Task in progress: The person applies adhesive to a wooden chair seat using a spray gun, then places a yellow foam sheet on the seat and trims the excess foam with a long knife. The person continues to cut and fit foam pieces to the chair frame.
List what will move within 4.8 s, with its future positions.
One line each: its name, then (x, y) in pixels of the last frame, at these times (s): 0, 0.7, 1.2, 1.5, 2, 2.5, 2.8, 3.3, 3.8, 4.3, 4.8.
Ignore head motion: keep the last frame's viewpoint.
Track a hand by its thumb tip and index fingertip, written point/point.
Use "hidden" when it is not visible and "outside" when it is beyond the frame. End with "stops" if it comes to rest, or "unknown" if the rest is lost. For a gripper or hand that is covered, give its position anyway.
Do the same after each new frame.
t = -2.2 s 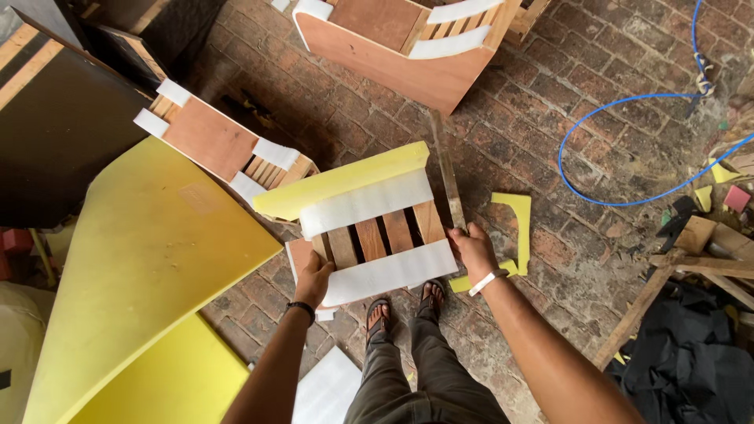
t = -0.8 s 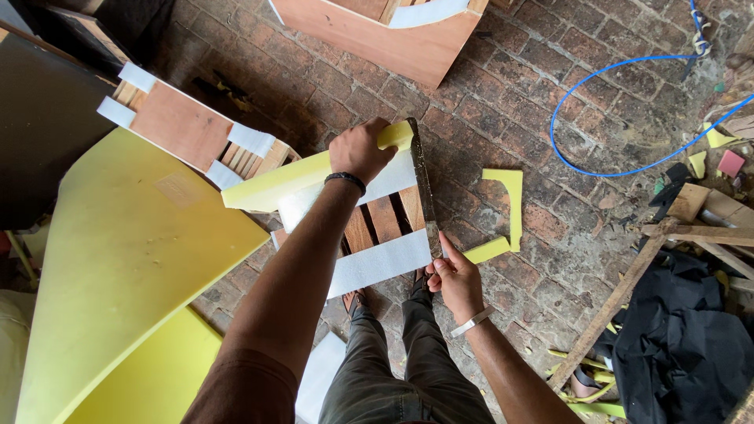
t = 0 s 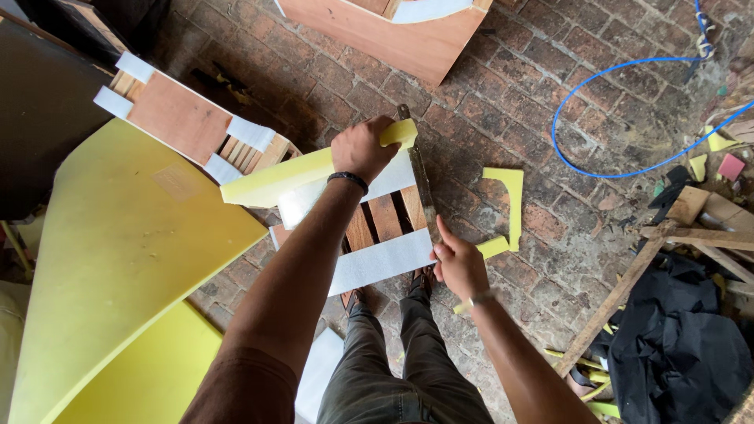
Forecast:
long knife: (421, 183) (391, 198) (383, 200) (365, 205) (344, 209) (337, 205) (304, 224) (279, 224) (271, 225) (271, 243) (271, 232)
L-shaped yellow foam offcut: (318, 166) (319, 159) (336, 156) (335, 152) (339, 145) (346, 139) (320, 139) (307, 129) (319, 139) (322, 139) (319, 122)
left hand: (395, 142)/(392, 129) (396, 140)/(390, 125) (328, 159)/(330, 142) (325, 153)/(327, 139) (326, 147)/(328, 136) (278, 169)/(278, 148) (237, 182)/(223, 158) (225, 189)/(214, 167) (230, 187)/(220, 165) (227, 186)/(218, 164) (224, 187)/(213, 161)
right hand: (439, 254)/(438, 225) (404, 244)/(404, 216) (398, 250)/(398, 221) (383, 264)/(382, 232) (356, 258)/(357, 227) (351, 260)/(352, 229) (322, 288)/(321, 254) (295, 294)/(297, 260) (283, 286)/(287, 254) (281, 291)/(281, 260) (282, 284)/(279, 257)

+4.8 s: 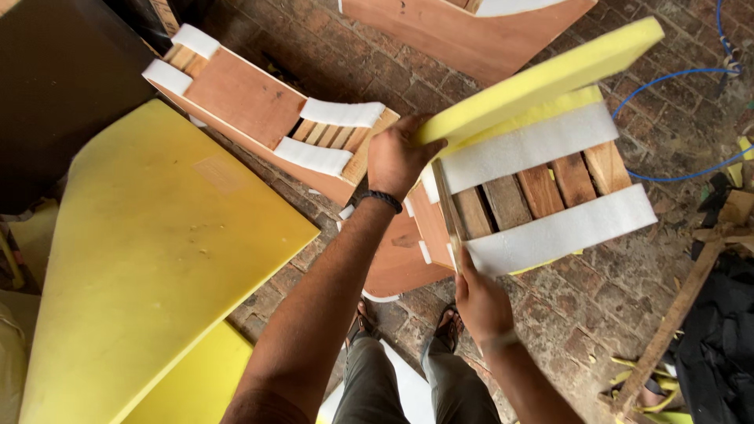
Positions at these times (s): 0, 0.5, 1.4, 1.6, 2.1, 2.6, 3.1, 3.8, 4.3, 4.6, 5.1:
long knife: (447, 210) (444, 212) (463, 277) (514, 266) (704, 61) hidden hidden outside outside outside outside
slatted wooden chair part with yellow foam: (536, 188) (536, 188) (536, 188) (536, 188) (541, 176) (502, 208) (508, 190) outside outside outside outside
L-shaped yellow foam offcut: (528, 87) (532, 80) (404, 95) (343, 128) (336, 180) (336, 180) (336, 180) hidden hidden hidden hidden
left hand: (444, 145)/(431, 117) (444, 141)/(429, 114) (361, 164)/(341, 150) (361, 192)/(306, 175) (467, 177)/(458, 191) (414, 203)/(437, 215) (430, 185)/(428, 202) outside/(727, 113) outside outside outside
right hand: (455, 270)/(463, 236) (457, 268)/(463, 228) (504, 350)/(503, 324) (539, 332)/(538, 322) (670, 153)/(677, 154) (621, 170)/(614, 177) (610, 175)/(594, 177) outside outside outside outside

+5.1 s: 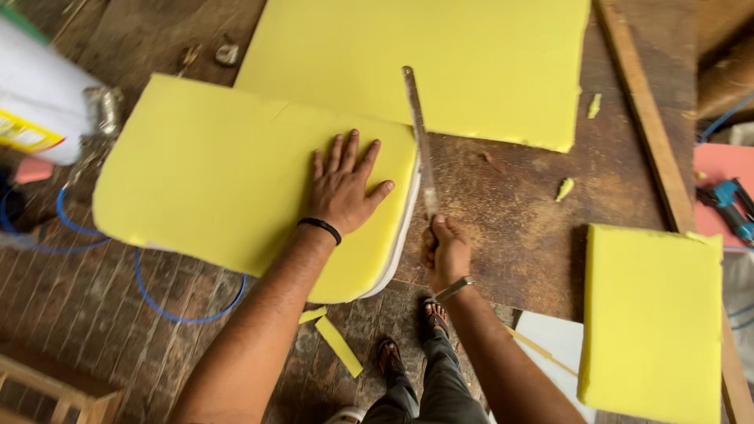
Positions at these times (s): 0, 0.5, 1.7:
long knife: (421, 144) (435, 154) (417, 253)
left hand: (386, 181)/(370, 138) (400, 169)/(382, 125) (387, 156)/(374, 119)
right hand: (440, 217)/(434, 222) (438, 216)/(428, 226) (425, 319)/(419, 330)

